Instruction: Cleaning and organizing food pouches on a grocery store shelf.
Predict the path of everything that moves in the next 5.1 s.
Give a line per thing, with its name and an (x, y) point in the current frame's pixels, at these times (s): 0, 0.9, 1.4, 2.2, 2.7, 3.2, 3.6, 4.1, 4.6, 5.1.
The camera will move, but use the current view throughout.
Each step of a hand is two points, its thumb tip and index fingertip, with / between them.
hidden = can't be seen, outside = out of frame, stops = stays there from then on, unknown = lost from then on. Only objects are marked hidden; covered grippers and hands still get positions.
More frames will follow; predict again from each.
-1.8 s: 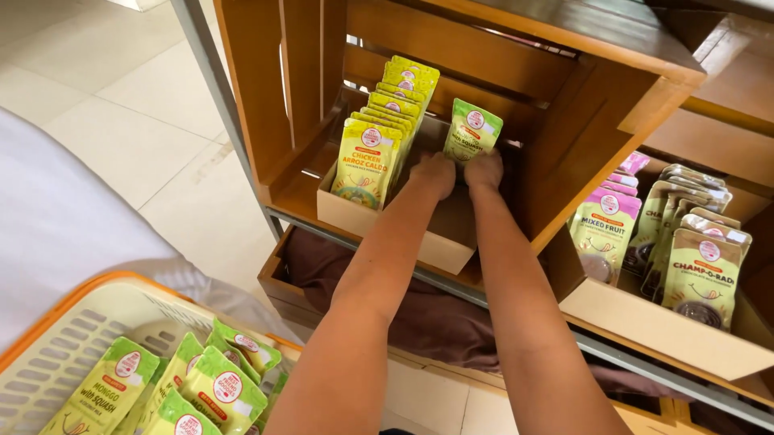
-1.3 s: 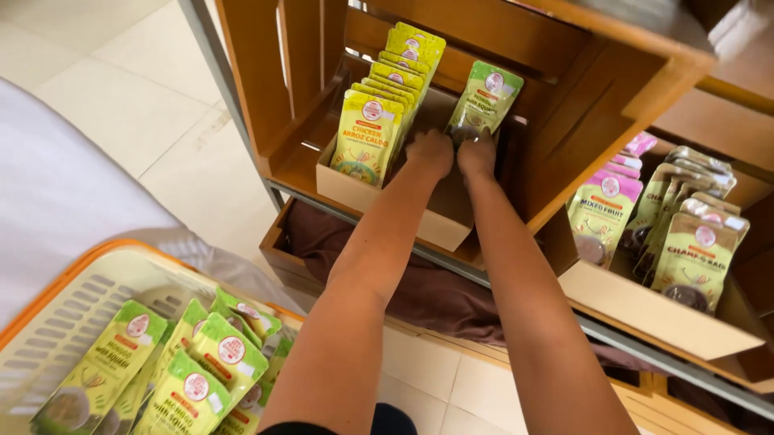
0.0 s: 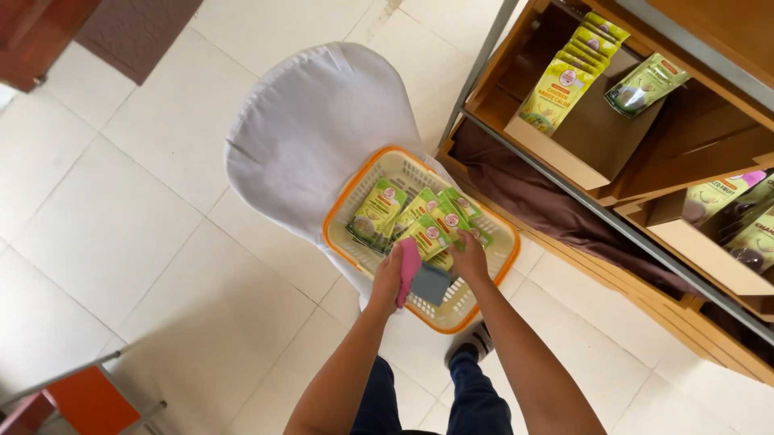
pink cleaning cloth: (408, 266) (378, 266) (449, 400) outside outside outside outside outside (431, 421) outside
green monggo with squash pouch: (422, 238) (451, 257) (556, 407) outside outside outside outside outside outside outside
left hand: (394, 244)/(411, 260) (380, 260)/(390, 248) (458, 410)/(471, 376) outside outside outside outside outside (431, 428)/(456, 388) outside
right hand: (450, 245)/(457, 230) (495, 263)/(488, 249) (571, 433)/(551, 373) outside outside outside outside outside outside outside

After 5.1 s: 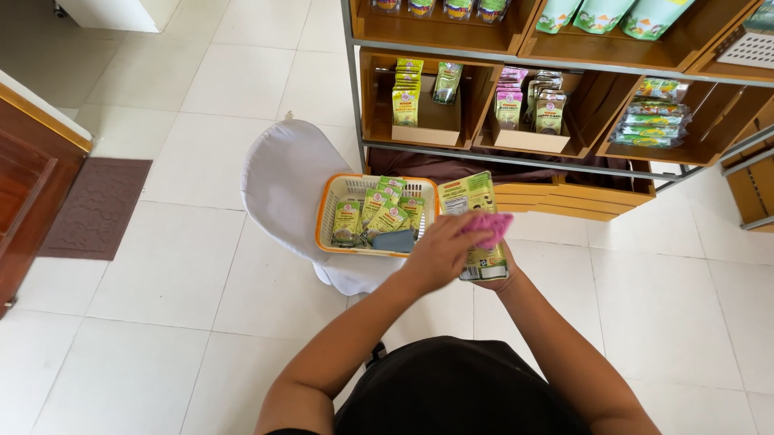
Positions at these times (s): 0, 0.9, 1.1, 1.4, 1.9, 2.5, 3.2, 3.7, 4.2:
pink cleaning cloth: (486, 228) (438, 250) (456, 248) (463, 197) (470, 144) (446, 115) (432, 117) (423, 118) (438, 124)
green monggo with squash pouch: (474, 226) (489, 207) (488, 193) (506, 146) (500, 120) (462, 96) (450, 67) (446, 74) (451, 77)
left hand: (467, 250)/(489, 232) (437, 253)/(444, 232) (455, 238)/(458, 223) (461, 189)/(456, 176) (469, 150)/(468, 132) (445, 120)/(445, 106) (444, 91)/(441, 86) (444, 107)/(442, 103) (436, 125)/(429, 112)
right hand: (487, 218)/(460, 221) (504, 202)/(482, 200) (503, 192)/(496, 191) (524, 148)/(514, 148) (509, 127)/(501, 133) (469, 100)/(465, 103) (461, 66)/(459, 65) (445, 96)/(449, 81) (448, 122)/(445, 120)

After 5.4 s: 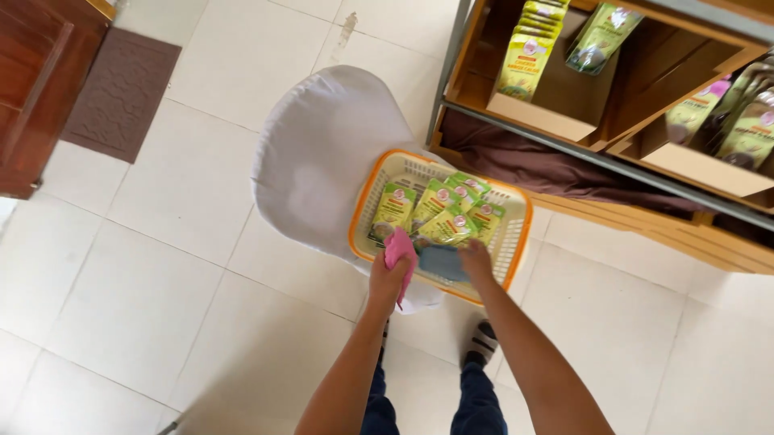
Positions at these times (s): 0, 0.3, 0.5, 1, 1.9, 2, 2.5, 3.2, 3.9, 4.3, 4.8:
pink cleaning cloth: (400, 257) (361, 291) (359, 287) (369, 265) (477, 371) (471, 355) outside (627, 431) outside outside outside
green monggo with squash pouch: (446, 227) (443, 233) (435, 240) (434, 258) outside outside outside outside outside outside outside
left hand: (408, 257)/(402, 252) (366, 294)/(364, 287) (364, 289)/(361, 281) (370, 266)/(375, 251) (484, 382)/(497, 346) (474, 372)/(484, 316) outside (565, 422)/(639, 428) outside outside outside
right hand: (461, 247)/(470, 239) (460, 238)/(479, 220) (451, 237)/(460, 235) (475, 245)/(473, 246) (632, 406)/(583, 353) (645, 422)/(577, 363) (640, 433)/(552, 367) outside/(551, 397) (643, 434)/(595, 388) (672, 415)/(612, 374) outside

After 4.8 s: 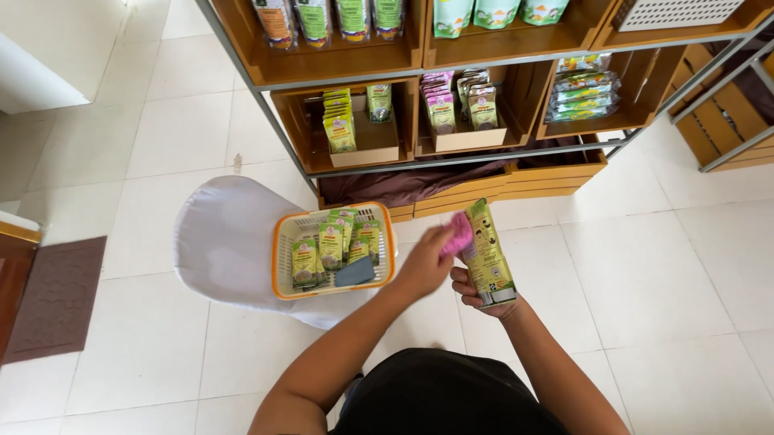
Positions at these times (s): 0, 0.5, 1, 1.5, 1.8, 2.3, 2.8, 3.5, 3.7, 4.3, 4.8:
pink cleaning cloth: (457, 236) (455, 278) (412, 221) (398, 177) (403, 172) (374, 137) (372, 108) (372, 113) (372, 114) (371, 119) (351, 223)
green monggo with squash pouch: (489, 254) (483, 212) (419, 158) (424, 132) (408, 125) (385, 113) (378, 90) (377, 84) (375, 85) (368, 94) (368, 94)
left hand: (449, 256)/(454, 225) (454, 266)/(455, 257) (408, 210)/(411, 203) (398, 176)/(390, 157) (402, 172)/(391, 152) (375, 144)/(367, 126) (369, 114)/(372, 104) (375, 109)/(375, 104) (375, 114)/(375, 109) (368, 123)/(366, 114) (347, 218)/(345, 220)
right hand: (487, 247)/(456, 256) (489, 214)/(481, 210) (435, 164)/(433, 165) (441, 141)/(437, 144) (422, 132)/(417, 137) (398, 118)/(395, 123) (390, 91)/(388, 92) (388, 92)/(387, 78) (383, 91)/(378, 88) (383, 129)/(379, 120) (365, 201)/(360, 201)

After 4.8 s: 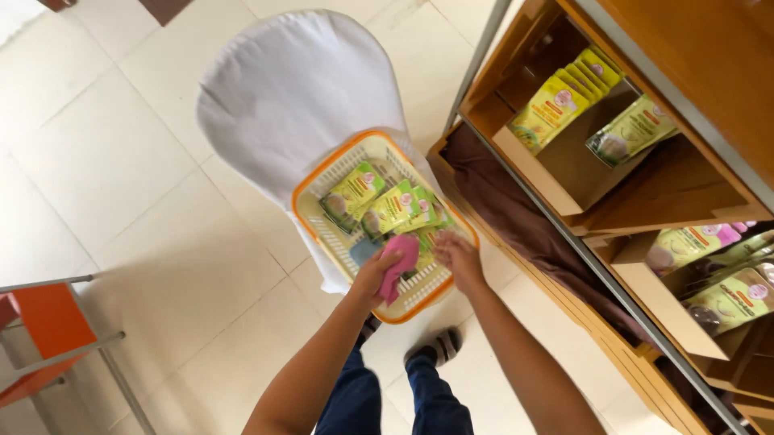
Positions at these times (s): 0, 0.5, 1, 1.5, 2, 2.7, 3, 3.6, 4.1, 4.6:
pink cleaning cloth: (398, 262) (365, 282) (258, 280) (285, 242) (308, 358) outside outside outside outside outside
green monggo with squash pouch: (391, 208) (391, 208) (391, 214) (301, 235) outside outside outside outside outside outside
left hand: (398, 256)/(400, 248) (364, 272)/(370, 266) (259, 275)/(269, 263) (276, 235)/(296, 222) (302, 364)/(334, 335) outside outside outside outside outside
right hand: (448, 243)/(445, 235) (411, 217)/(415, 217) (407, 225)/(407, 235) (376, 258)/(373, 246) outside/(389, 392) outside outside outside outside outside/(319, 432)

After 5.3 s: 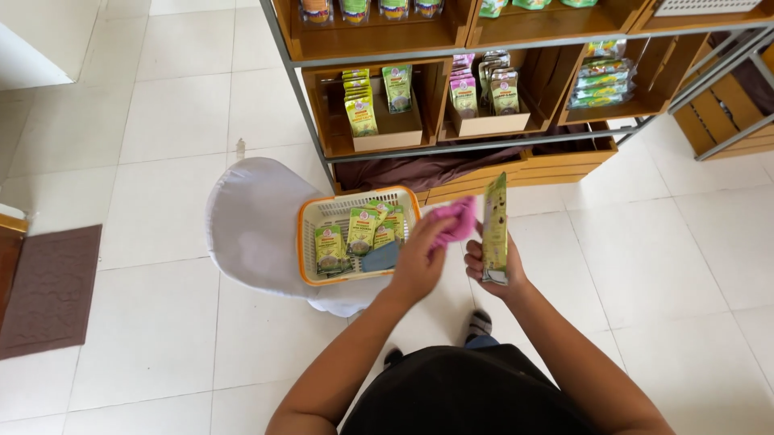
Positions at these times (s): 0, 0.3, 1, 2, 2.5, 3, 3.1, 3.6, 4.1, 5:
pink cleaning cloth: (453, 222) (497, 163) (500, 179) (400, 100) (397, 94) (397, 101) (397, 98) (387, 188) (382, 248) (330, 247)
green monggo with squash pouch: (496, 230) (519, 202) (505, 133) (407, 81) (397, 75) (397, 82) (400, 82) (401, 90) stops
green monggo with squash pouch: (360, 230) (360, 230) (360, 230) (360, 230) (360, 230) (360, 230) (360, 230) (360, 230) (360, 230) (357, 196)
left hand: (442, 244)/(452, 220) (490, 188)/(491, 161) (498, 177)/(489, 154) (401, 111)/(401, 94) (396, 99)/(396, 90) (396, 112)/(398, 105) (398, 111)/(396, 94) (385, 184)/(375, 181) (380, 243)/(379, 244) (326, 240)/(325, 236)
right hand: (502, 221)/(474, 233) (512, 200)/(488, 212) (514, 135)/(505, 133) (417, 78)/(414, 80) (408, 69)/(405, 67) (402, 95)/(400, 89) (406, 102)/(401, 92) (399, 179)/(392, 174) (386, 217)/(385, 219) (383, 189)/(382, 187)

